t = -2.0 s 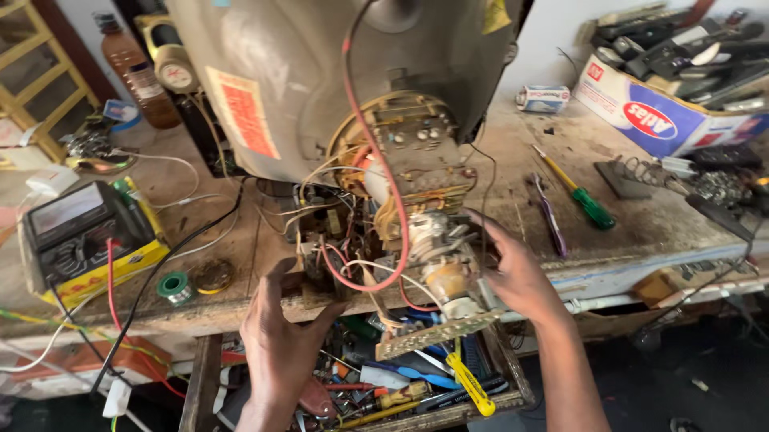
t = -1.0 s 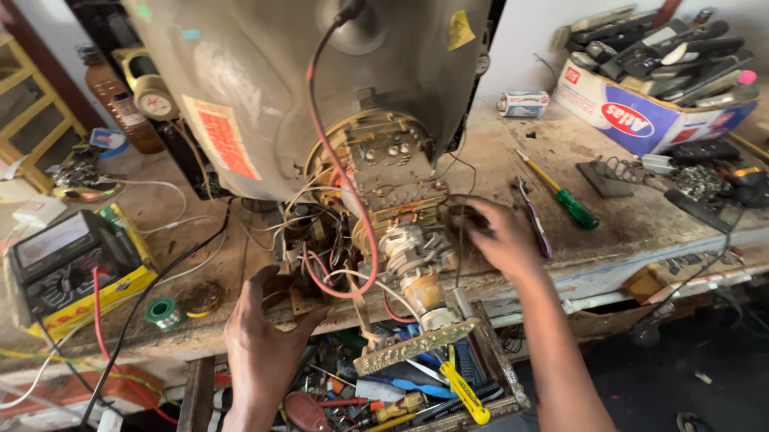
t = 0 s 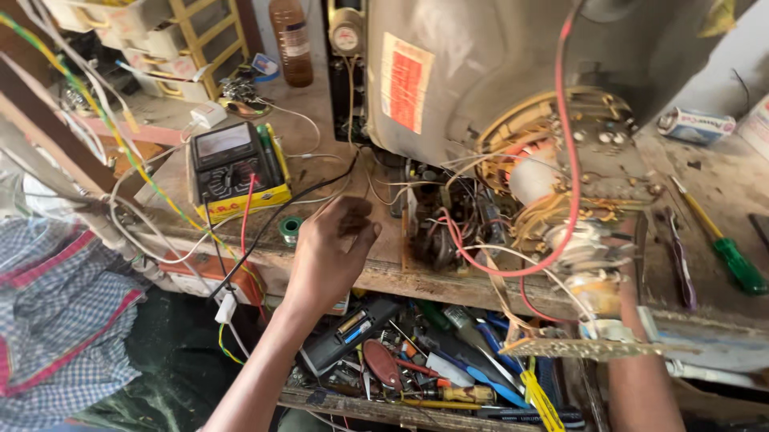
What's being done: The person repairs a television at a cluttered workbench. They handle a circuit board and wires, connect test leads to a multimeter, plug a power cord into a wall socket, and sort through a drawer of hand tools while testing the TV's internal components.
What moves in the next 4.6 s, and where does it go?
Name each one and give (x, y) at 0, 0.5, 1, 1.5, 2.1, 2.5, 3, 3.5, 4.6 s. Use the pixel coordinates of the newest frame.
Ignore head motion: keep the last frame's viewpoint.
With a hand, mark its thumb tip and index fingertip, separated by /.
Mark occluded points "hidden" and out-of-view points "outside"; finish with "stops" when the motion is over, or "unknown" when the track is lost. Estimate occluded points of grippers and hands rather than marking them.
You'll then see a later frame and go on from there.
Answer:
left hand: (375, 229)/(366, 210) (380, 216)/(389, 181) (397, 191)/(388, 187) (398, 173)/(402, 156) (411, 179)/(363, 148) (379, 171)/(368, 149) (378, 165)/(385, 150) (391, 175)/(389, 151) (282, 198)/(286, 181)
right hand: (610, 225)/(602, 216) (620, 227)/(615, 217) (614, 235)/(611, 225) (610, 234)/(608, 225) (609, 232)/(610, 222) (609, 230)/(611, 220) (610, 228)/(613, 218) (607, 228)/(614, 219) (592, 224)/(600, 214)

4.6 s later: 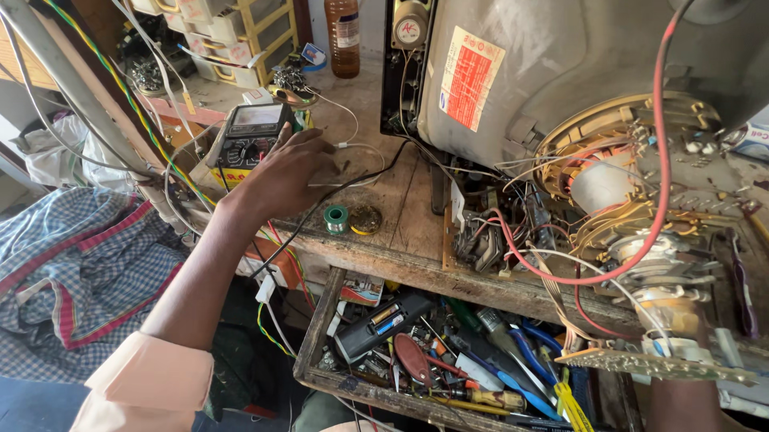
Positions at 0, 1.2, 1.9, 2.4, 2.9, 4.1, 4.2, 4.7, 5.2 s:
black power cord: (303, 221) (303, 221) (303, 221) (303, 221) (303, 221) (249, 312) (255, 315) (365, 343) (367, 344)
left hand: (326, 191)/(332, 175) (352, 406)/(346, 393) unknown
right hand: (640, 243)/(650, 233) (738, 344)/outside (496, 372)/(494, 352) (506, 371)/(493, 355) (499, 365)/(492, 354) outside outside (452, 429)/(416, 429) outside

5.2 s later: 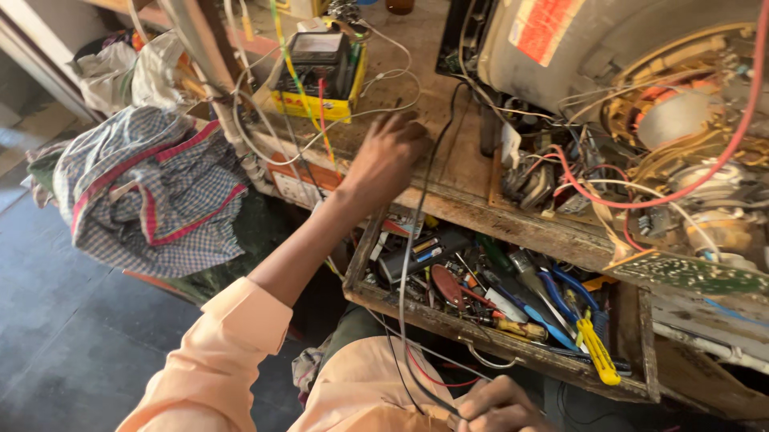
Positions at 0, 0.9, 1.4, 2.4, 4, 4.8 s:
black power cord: (405, 270) (356, 293) (310, 281) (309, 270) hidden hidden
left hand: (419, 154)/(427, 142) (409, 362)/(414, 358) (352, 360)/(344, 353) (445, 357)/(451, 353) unknown
right hand: (539, 415)/(495, 416) (471, 391)/(456, 386) (591, 375)/(581, 366) (460, 368)/(463, 361) unknown

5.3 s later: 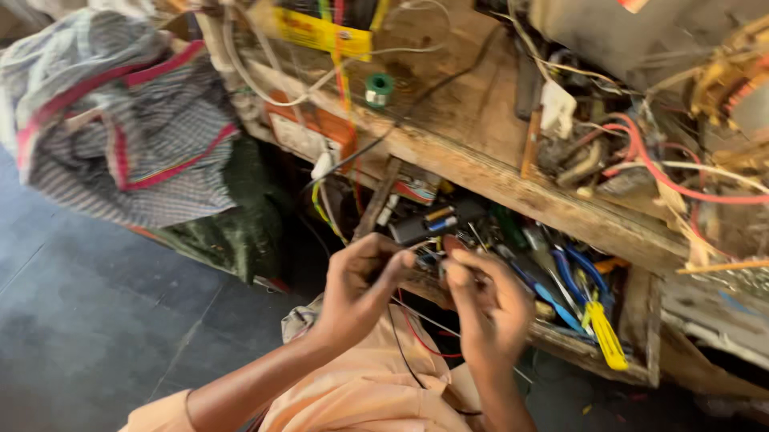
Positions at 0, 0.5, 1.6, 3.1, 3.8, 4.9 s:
black power cord: (310, 188) (304, 193) (298, 193) (329, 182) (341, 195) (416, 176)
grey test cable: (439, 328) (439, 328) (439, 328) (437, 334) (492, 377) outside
left hand: (409, 259)/(408, 265) (397, 254)/(396, 260) (386, 258)/(383, 260) (420, 365)/(412, 360) (456, 319)/(454, 318) (762, 400)/(725, 405)
right hand: (460, 276)/(463, 261) (428, 248)/(426, 251) (419, 256)/(419, 245) (487, 367)/(489, 356) (548, 418)/(551, 403) outside

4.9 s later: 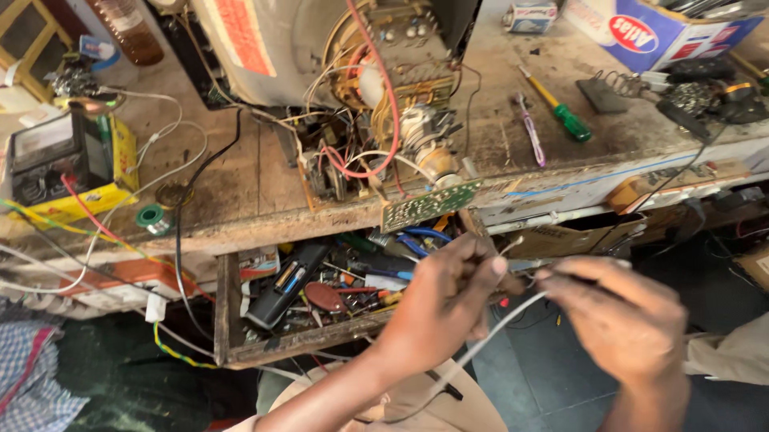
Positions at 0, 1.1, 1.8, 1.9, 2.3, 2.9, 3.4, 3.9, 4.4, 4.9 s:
black power cord: (180, 282) (182, 260) stops
grey test cable: (483, 341) (493, 265) (487, 243) (485, 244) (483, 255) stops
left hand: (498, 267)/(494, 282) (505, 207)/(495, 217) (477, 207)/(479, 215) (471, 208)/(474, 220) (465, 219)/(470, 227) (463, 221)/(468, 225) (459, 223)/(467, 225) (455, 226)/(463, 225) (456, 226)/(464, 225) (459, 227)/(464, 238)
right hand: (550, 290)/(548, 274) (571, 129)/(546, 114) (484, 41)/(490, 40) (481, 41)/(486, 40) (473, 45)/(476, 45) (474, 42)/(478, 41) (472, 35)/(478, 34) (471, 35)/(474, 37) stops

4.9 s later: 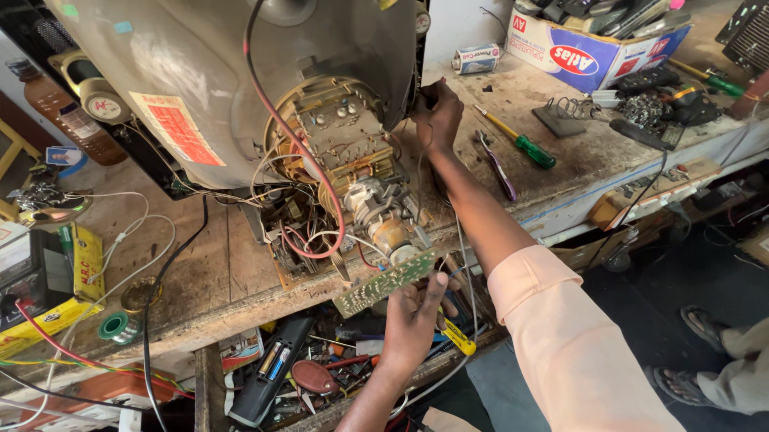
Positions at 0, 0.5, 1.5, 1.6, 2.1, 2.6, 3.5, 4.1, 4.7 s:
black power cord: (148, 366) (147, 365) (146, 375) (146, 382) (156, 403) (164, 420) (190, 410) stops
grey test cable: (472, 300) (472, 300) (473, 301) (472, 302) (432, 382) (384, 414) outside outside outside
left hand: (442, 278)/(450, 286) (432, 277)/(441, 282) (416, 298)/(428, 317) (412, 307)/(419, 324) (355, 355)/(359, 367) outside outside outside (83, 429)/outside
right hand: (423, 87)/(421, 91) (440, 86)/(457, 63) (421, 88)/(425, 94) (419, 85)/(423, 90) (416, 98)/(423, 88) (400, 230)/(401, 221) (438, 331)/(435, 325) (430, 345)/(425, 340) (356, 384)/(348, 378)

